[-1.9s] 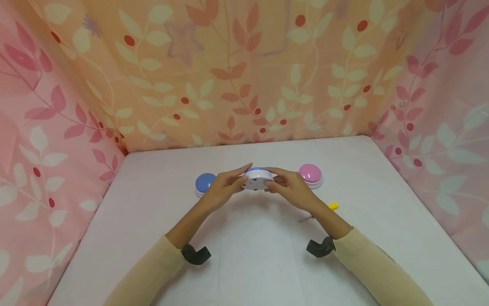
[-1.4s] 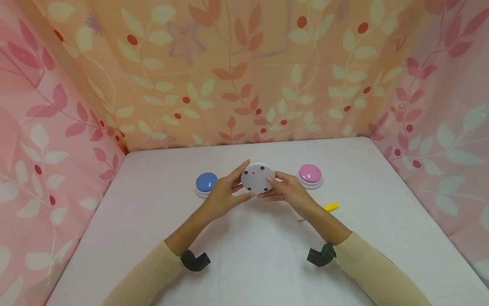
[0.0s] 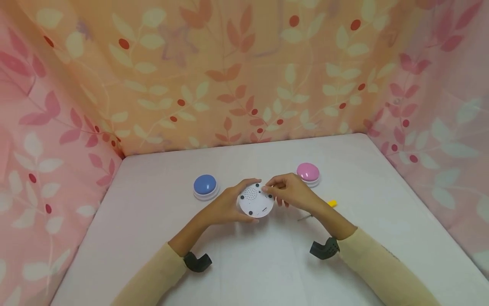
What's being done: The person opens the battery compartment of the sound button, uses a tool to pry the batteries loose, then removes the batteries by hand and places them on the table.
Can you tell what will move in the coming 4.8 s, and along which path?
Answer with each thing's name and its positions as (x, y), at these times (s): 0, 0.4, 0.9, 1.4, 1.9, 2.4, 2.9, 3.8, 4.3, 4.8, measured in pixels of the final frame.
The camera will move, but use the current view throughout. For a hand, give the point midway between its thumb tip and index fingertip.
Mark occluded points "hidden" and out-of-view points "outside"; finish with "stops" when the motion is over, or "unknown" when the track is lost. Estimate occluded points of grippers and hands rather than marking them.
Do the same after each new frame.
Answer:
blue sound button with white base: (255, 201) (254, 202) (256, 194) (254, 191) (253, 194) (252, 194) (252, 195) (254, 198) stops
left hand: (258, 202) (256, 204) (251, 192) (253, 192) (253, 193) (251, 194) (250, 195) (253, 199) stops
right hand: (262, 192) (259, 195) (262, 190) (262, 188) (262, 190) (266, 188) (302, 196) (261, 207) (260, 211) (260, 212)

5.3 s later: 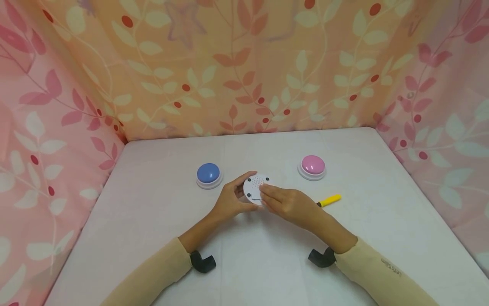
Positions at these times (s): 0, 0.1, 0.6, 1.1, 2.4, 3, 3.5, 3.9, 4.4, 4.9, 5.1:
blue sound button with white base: (258, 190) (257, 190) (258, 189) (257, 189) (257, 192) (255, 199) stops
small white battery cover: (258, 196) (258, 196) (257, 195) (257, 194) (262, 187) (278, 179) (285, 189) stops
left hand: (257, 190) (257, 190) (257, 188) (258, 188) (257, 193) (254, 200) (254, 202) stops
right hand: (264, 203) (263, 203) (262, 199) (259, 202) (266, 196) (280, 184) (287, 188) (289, 189) (289, 191) (286, 195) (287, 188)

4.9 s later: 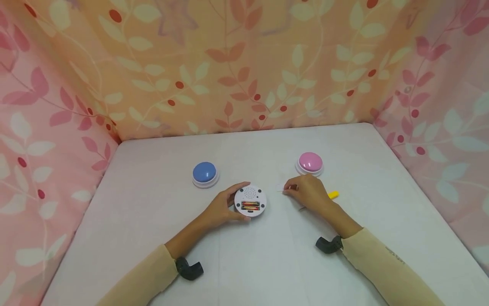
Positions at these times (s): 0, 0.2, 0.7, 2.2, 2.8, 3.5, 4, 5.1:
yellow-handled screwdriver: (331, 196) (331, 196) (331, 196) (304, 198) (284, 191) (272, 194) (270, 194) (274, 194)
right hand: (284, 193) (284, 186) (290, 192) (311, 201) (293, 194) (281, 194) (277, 197) (282, 194)

